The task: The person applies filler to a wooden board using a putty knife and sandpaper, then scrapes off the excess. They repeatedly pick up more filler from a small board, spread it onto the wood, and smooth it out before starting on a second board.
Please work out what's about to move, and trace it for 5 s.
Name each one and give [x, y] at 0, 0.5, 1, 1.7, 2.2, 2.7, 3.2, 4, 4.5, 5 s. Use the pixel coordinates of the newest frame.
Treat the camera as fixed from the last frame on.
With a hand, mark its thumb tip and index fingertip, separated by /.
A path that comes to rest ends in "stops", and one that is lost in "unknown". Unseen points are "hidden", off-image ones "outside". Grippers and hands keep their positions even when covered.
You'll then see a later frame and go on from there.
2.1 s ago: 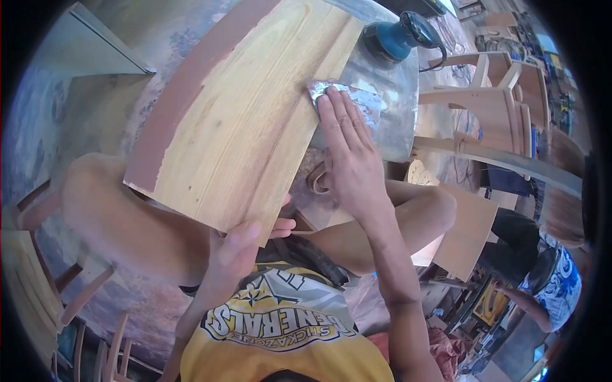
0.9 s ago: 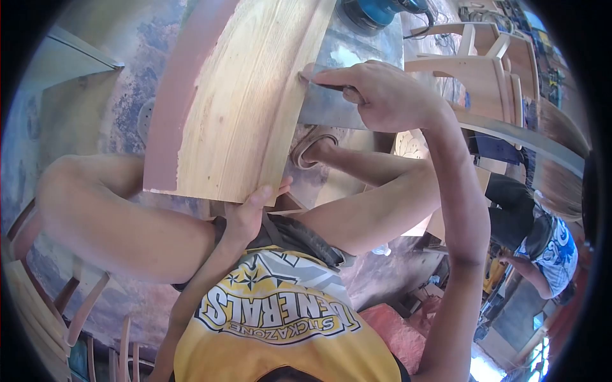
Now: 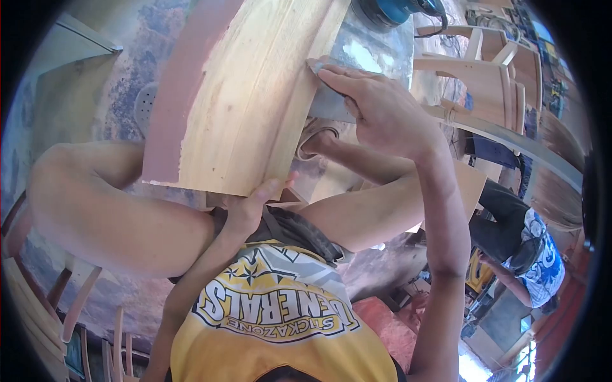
curved wooden board: [244, 86] [247, 79] [249, 78] [256, 60] [254, 60] [253, 60] [253, 63] [249, 69] [276, 53] [270, 57]
wide metal putty scraper: [333, 88] [354, 72] [336, 93] [366, 9] [367, 23] [370, 6] outside [388, 78] [378, 39] [358, 55]
left hand: [274, 176]/[275, 153] [275, 179]/[271, 147] [277, 176]/[276, 150] [277, 177]/[275, 150] [274, 177]/[274, 148] [276, 177]/[277, 155] [274, 179]/[272, 149] [226, 183]/[214, 158] [275, 167]/[260, 147] [276, 168]/[265, 146]
right hand: [351, 101]/[324, 69] [402, 95]/[340, 65] [379, 115]/[315, 83] [392, 35]/outside [405, 43]/[353, 15] [399, 24]/[352, 1] [405, 9]/outside [411, 100]/[380, 60] [414, 56]/[376, 29] [396, 69]/[353, 52]

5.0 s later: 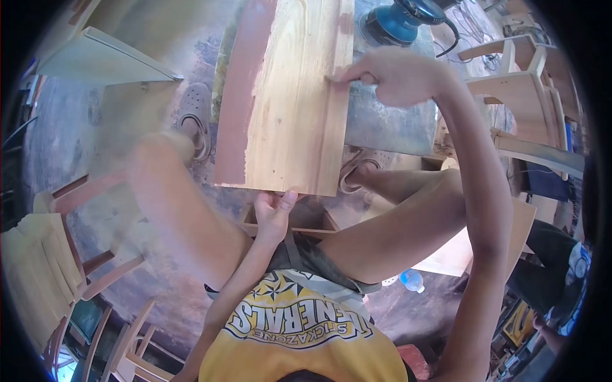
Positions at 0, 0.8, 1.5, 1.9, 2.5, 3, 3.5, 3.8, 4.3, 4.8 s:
curved wooden board: [285, 91] [294, 86] [280, 106] [282, 110] [285, 112] [284, 115] [285, 121] [285, 129] [285, 132] [279, 128]
wide metal putty scraper: [352, 78] [340, 126] [313, 25] [310, 14] [296, 1] [294, 3] [284, 15] [264, 34] [246, 74] [251, 90]
left hand: [290, 188]/[285, 169] [291, 194]/[279, 172] [252, 202]/[231, 180] [250, 202]/[231, 180] [251, 205]/[238, 183] [246, 203]/[235, 179] [245, 203]/[234, 179] [248, 204]/[232, 180] [222, 203]/[199, 182] [206, 196]/[195, 180]
right hand: [390, 84]/[350, 77] [383, 115]/[326, 105] outside outside outside outside outside [245, 14]/[243, 8] [224, 51]/[220, 41] [231, 68]/[234, 57]

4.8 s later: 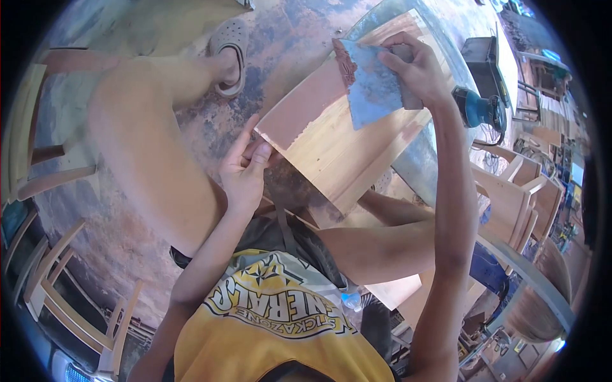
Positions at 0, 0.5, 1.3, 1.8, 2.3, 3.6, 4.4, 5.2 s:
curved wooden board: [344, 119] [360, 121] [362, 97] [372, 93] stops
wide metal putty scraper: [378, 82] [344, 109] [335, 136] [387, 151] [355, 144] [359, 222] [348, 163] [374, 203]
left hand: [266, 141]/[254, 116] [263, 137]/[255, 114] [218, 143]/[259, 122] [237, 128]/[225, 99] [284, 139]/[276, 97] [351, 187]/[356, 150] [248, 49]/[255, 53] [333, 105]/[337, 89]
right hand: [382, 55]/[384, 47] [351, 79]/[354, 68] [346, 99]/[348, 90] [416, 117]/[418, 107] [378, 120]/[381, 116] [377, 209]/[381, 199] [374, 155]/[376, 148] [403, 195]/[410, 182]

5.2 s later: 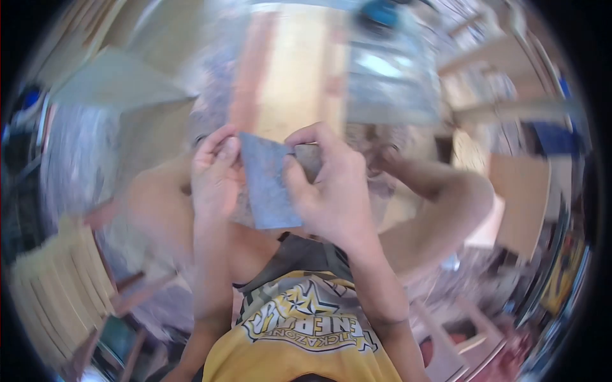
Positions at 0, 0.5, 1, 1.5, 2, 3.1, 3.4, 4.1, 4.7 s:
wide metal putty scraper: [274, 181] [480, 322] [441, 345] [439, 349] [488, 291] [281, 86] [299, 83] [322, 45] [305, 14]
left hand: [231, 140]/[230, 126] [456, 289]/[453, 292] [405, 292]/[401, 296] [414, 302]/[417, 296] [441, 277]/[436, 283] [216, 109]/[219, 101] [227, 95]/[231, 87] [228, 82]/[231, 89] [176, 104]/[173, 77]
right hand: [298, 156]/[299, 141] [489, 332]/[491, 332] [447, 355]/[447, 355] [445, 359]/[446, 359] [502, 299]/[509, 272] [272, 66]/[276, 57] [296, 59]/[299, 51] [320, 21]/[323, 16] outside

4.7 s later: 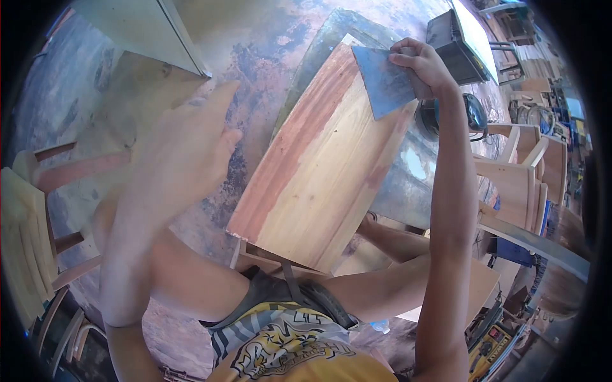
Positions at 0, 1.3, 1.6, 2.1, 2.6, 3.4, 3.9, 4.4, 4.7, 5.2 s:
curved wooden board: [320, 153] [320, 153] [315, 181] [317, 177] [318, 173] [326, 172] [326, 172] [309, 183] [310, 173] [325, 166]
wide metal putty scraper: [388, 81] [322, 143] [323, 152] [333, 157] [298, 190] [340, 198] [294, 219] [295, 221] [289, 232] [274, 269]
left hand: [218, 128]/[230, 83] [200, 225]/[214, 205] [215, 228]/[242, 203] unknown
right hand: [391, 55]/[391, 52] [324, 112]/[327, 95] [323, 121]/[327, 107] [336, 132]/[342, 124] [329, 168]/[335, 161] [376, 186]/[378, 182] [313, 186]/[316, 174] [296, 199]/[302, 187] [291, 210]/[294, 201] [283, 247]/[284, 237]

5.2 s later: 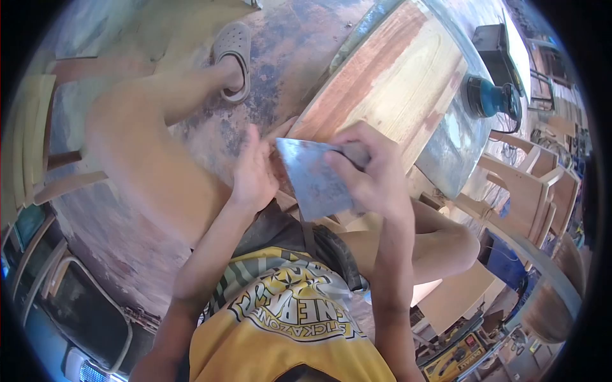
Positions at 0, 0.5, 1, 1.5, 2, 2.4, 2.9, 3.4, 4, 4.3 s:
curved wooden board: [382, 95] [389, 85] [389, 85] [389, 85] [389, 85] [389, 85] [388, 86] [437, 54] [485, 99] [473, 123]
wide metal putty scraper: [320, 177] [430, 201] [453, 213] [471, 221] [469, 222] [464, 219] [477, 221] [472, 230] [473, 228] [458, 326]
left hand: [247, 124]/[299, 125] [306, 68]/[306, 50] outside [369, 219]/[395, 225] outside [317, 148]/[336, 110] [333, 126]/[327, 111] [422, 132]/[399, 85] [480, 216]/[493, 141] [470, 185]/[485, 162]
right hand: [339, 151]/[343, 140] [457, 199]/[463, 187] [473, 218]/[476, 208] [486, 230]/[488, 224] [485, 232]/[486, 226] [484, 228]/[487, 220] [492, 227]/[491, 220] [489, 239]/[488, 223] [489, 238]/[490, 226] [454, 340]/[467, 328]

